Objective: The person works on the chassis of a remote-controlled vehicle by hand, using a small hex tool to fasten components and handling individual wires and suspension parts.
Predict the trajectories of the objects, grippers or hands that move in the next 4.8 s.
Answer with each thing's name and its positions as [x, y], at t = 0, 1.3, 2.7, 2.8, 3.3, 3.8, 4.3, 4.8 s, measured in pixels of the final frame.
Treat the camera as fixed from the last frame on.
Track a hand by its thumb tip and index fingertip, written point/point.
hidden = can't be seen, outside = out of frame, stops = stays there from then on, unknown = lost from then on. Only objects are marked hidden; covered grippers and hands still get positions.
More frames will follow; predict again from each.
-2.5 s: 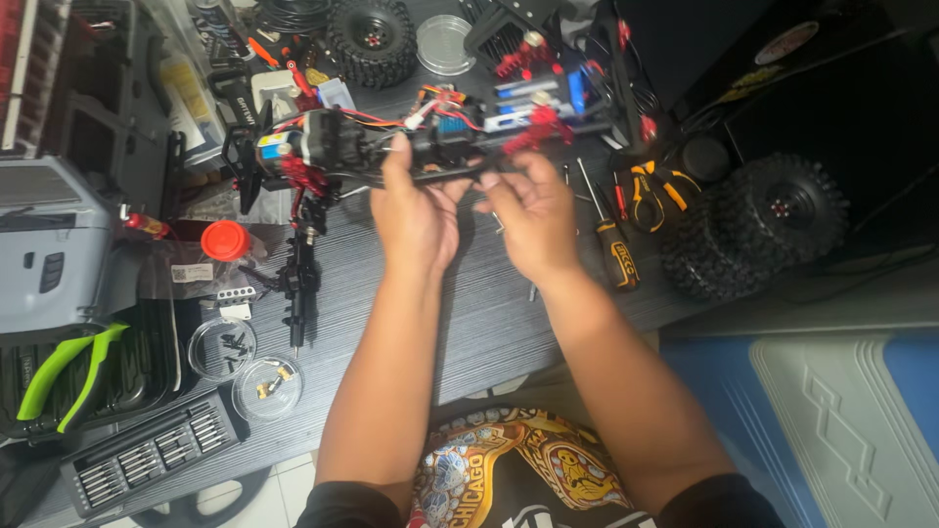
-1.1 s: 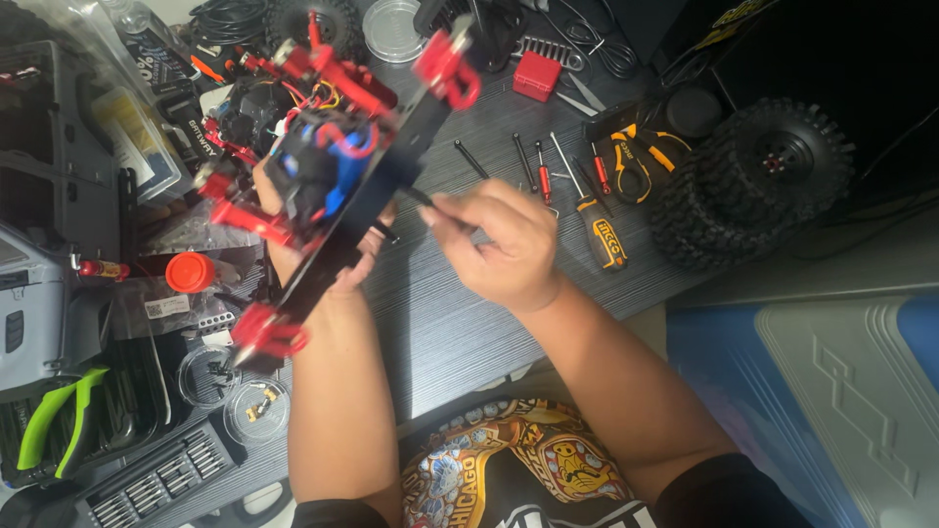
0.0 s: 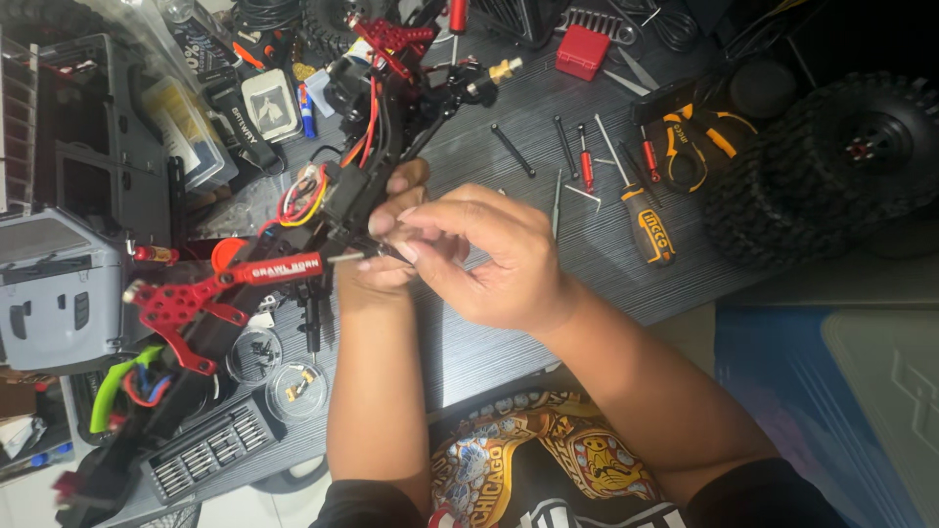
black and red RC vehicle chassis: [346, 202] [349, 252] [378, 253] [381, 246] [377, 244] [383, 243] [392, 245] [398, 249]
slim grey hex screwdriver: [556, 205] [556, 205] [556, 205] [556, 205] [550, 213] [474, 297] [467, 297] [464, 275]
left hand: [369, 179]/[390, 189] [362, 194]/[415, 189] [338, 214]/[414, 233] [345, 205]/[417, 222] [348, 206]/[419, 221] [365, 202]/[422, 239] [359, 211]/[434, 240] [387, 200]/[445, 233]
right hand: [414, 242]/[410, 214] [380, 278]/[376, 253] [568, 242]/[599, 227] [544, 245]/[578, 236] [571, 257]/[588, 243] [513, 319]/[510, 297] [504, 320]/[498, 301] [480, 294]/[494, 276]

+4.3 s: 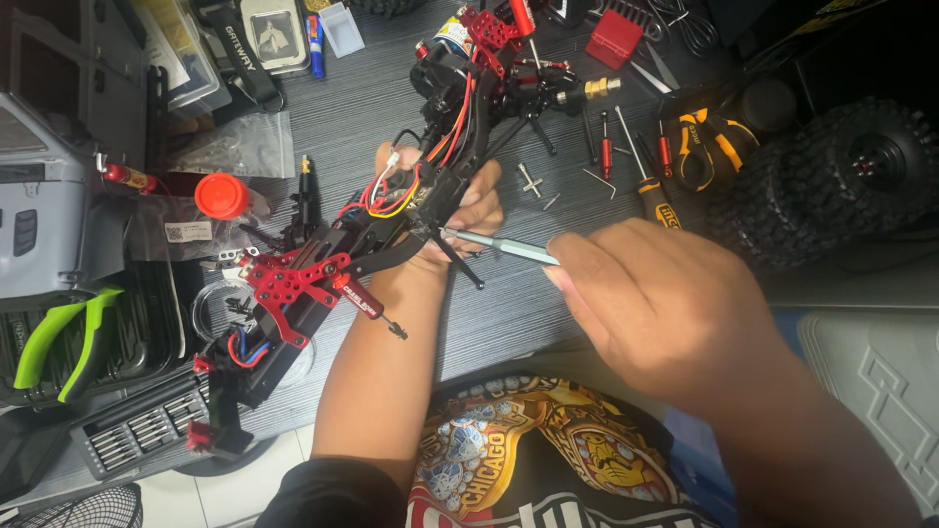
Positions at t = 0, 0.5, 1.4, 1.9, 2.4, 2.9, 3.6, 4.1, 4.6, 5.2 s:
black and red RC vehicle chassis: [414, 198] [413, 206] [431, 177] [448, 181] [441, 177] [446, 161] [443, 168] [453, 173] [464, 180] [471, 178]
slim grey hex screwdriver: [521, 251] [520, 228] [534, 206] [549, 203] [542, 205] [538, 201] [499, 207] [508, 216] [522, 217] [521, 215]
left hand: [383, 156]/[462, 199] [408, 152]/[466, 196] [443, 147]/[473, 155] [470, 146]/[473, 145] [475, 151]/[470, 134] [465, 130]/[485, 128] [457, 131]/[490, 182] [457, 133]/[511, 183] [482, 165]/[520, 195] [471, 142]/[526, 184]
right hand: [556, 278]/[561, 255] [542, 246]/[557, 231] [567, 229]/[572, 193] [575, 226]/[575, 216] [571, 225]/[575, 199] [562, 226]/[595, 205] [563, 227]/[571, 215] [590, 239]/[557, 217] [548, 243]/[599, 219] [546, 230]/[606, 212]

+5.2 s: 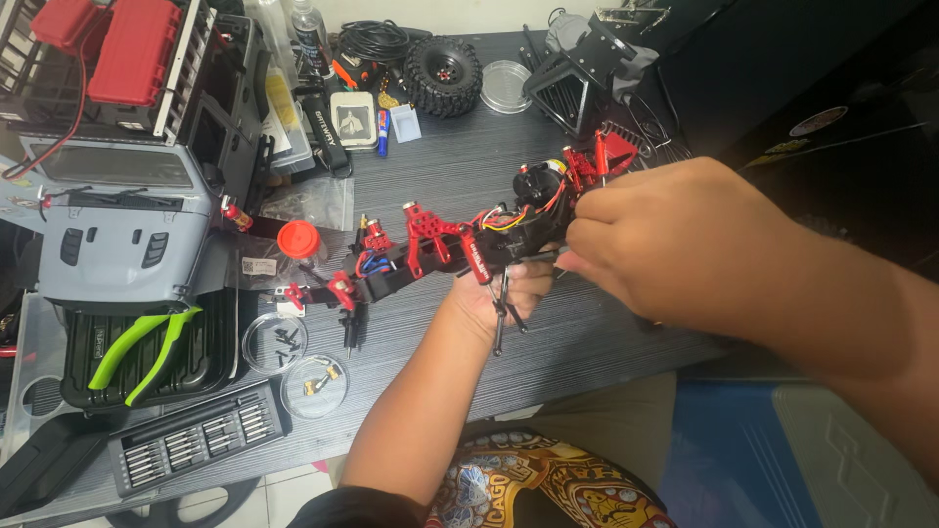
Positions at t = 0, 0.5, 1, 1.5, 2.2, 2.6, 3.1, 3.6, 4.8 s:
black and red RC vehicle chassis: [496, 239] [497, 235] [498, 236] [485, 239] [475, 237] [471, 243] [469, 238] [476, 255] [485, 228]
slim grey hex screwdriver: [550, 257] [547, 254] hidden hidden [530, 257] [522, 258] [526, 262] [540, 248] [534, 242]
left hand: [498, 212]/[542, 246] [483, 210]/[542, 244] [491, 212]/[547, 249] [496, 214]/[537, 251] [476, 215]/[511, 242] [472, 212]/[504, 249] [471, 214]/[504, 245] [452, 218]/[512, 265] [449, 261]/[499, 251]
right hand: [568, 270]/[613, 259] [570, 265]/[607, 250] [579, 264]/[622, 252] [550, 266]/[578, 237] [550, 262]/[585, 252] [548, 265]/[598, 256] [553, 277]/[586, 263] [539, 257]/[562, 243] [550, 239]/[534, 202]

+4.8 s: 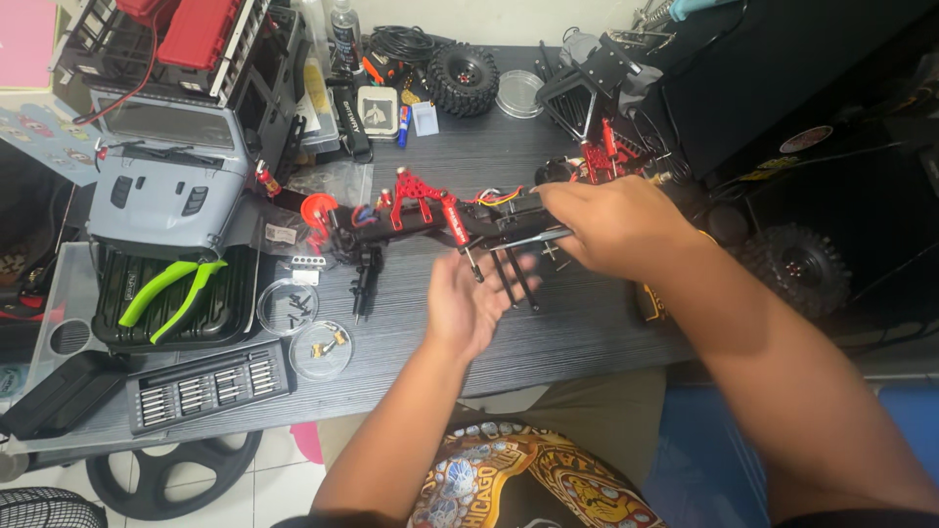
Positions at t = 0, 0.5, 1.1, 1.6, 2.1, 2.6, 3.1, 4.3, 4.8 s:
black and red RC vehicle chassis: [502, 220] [491, 230] [486, 231] [492, 239] [496, 235] [501, 234] stops
slim grey hex screwdriver: [546, 236] [537, 240] [541, 241] [540, 249] [542, 241] [566, 238] [545, 245] hidden hidden
left hand: [465, 252]/[511, 248] [458, 273]/[459, 214] [442, 269]/[454, 293] [469, 236]/[481, 235] [483, 239]/[508, 221] [489, 241]/[506, 222] [489, 243]/[505, 222] stops
right hand: [561, 235]/[548, 199] [550, 242]/[538, 208] [557, 238]/[540, 210] [559, 247]/[544, 219] [560, 242]/[543, 210] [583, 250]/[624, 245] [558, 246]/[586, 240] [545, 257]/[566, 230] [543, 256]/[568, 235]

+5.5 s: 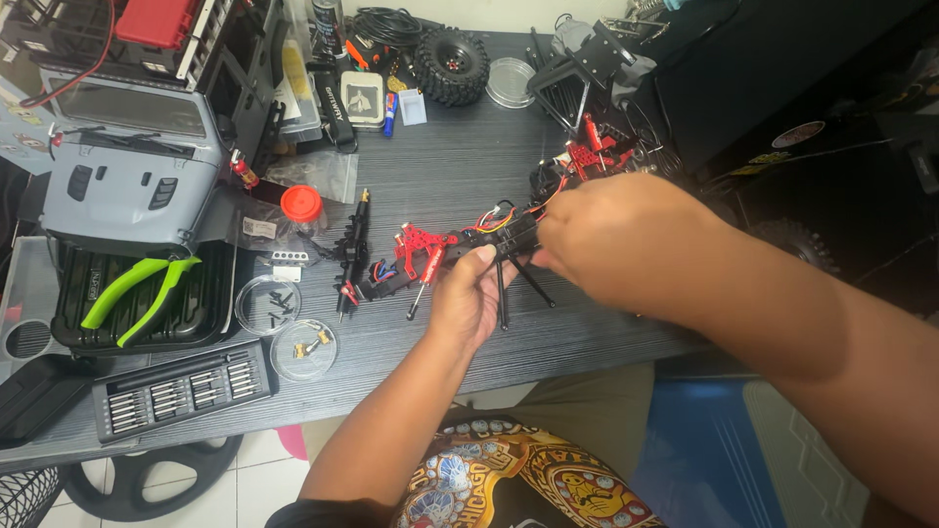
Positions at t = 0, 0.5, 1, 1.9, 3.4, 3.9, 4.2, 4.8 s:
black and red RC vehicle chassis: [499, 236] [499, 239] [493, 235] [489, 230] [484, 226] [483, 223] stops
left hand: [488, 251]/[499, 226] [489, 254]/[501, 231] [484, 248]/[494, 219] [480, 246]/[487, 218] [475, 245]/[488, 213] [471, 240]/[481, 212] stops
right hand: [542, 264]/[578, 247] [539, 269]/[567, 247] [547, 261]/[554, 248] [534, 260]/[555, 237] [529, 257]/[563, 218] [531, 238]/[592, 224] [520, 253]/[544, 223] [532, 228]/[588, 220]

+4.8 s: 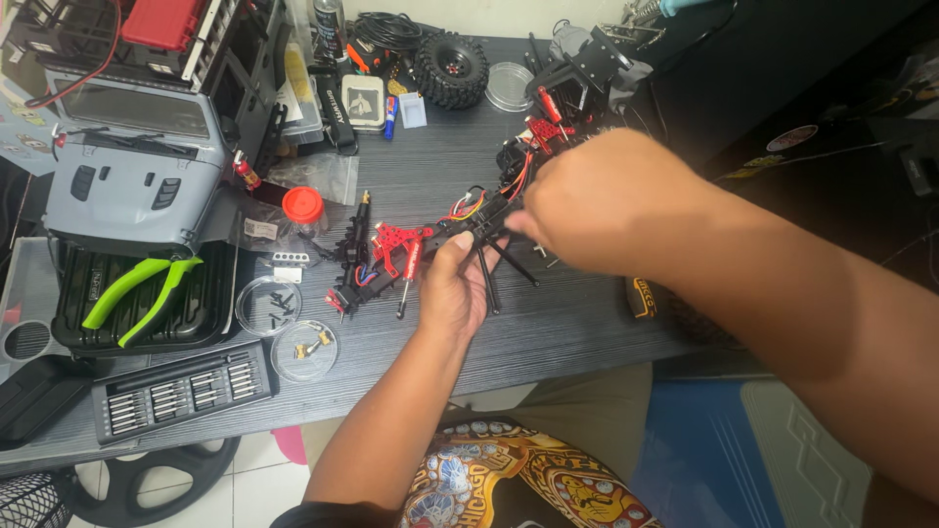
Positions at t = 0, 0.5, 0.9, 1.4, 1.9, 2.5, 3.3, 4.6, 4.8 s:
right hand: [533, 225]/[587, 218] [528, 233]/[563, 215] [529, 241]/[562, 213] [526, 244]/[535, 215] [522, 241]/[538, 190] [533, 234]/[536, 205] [525, 239]/[545, 187] [524, 227]/[521, 192] [518, 229]/[566, 197]

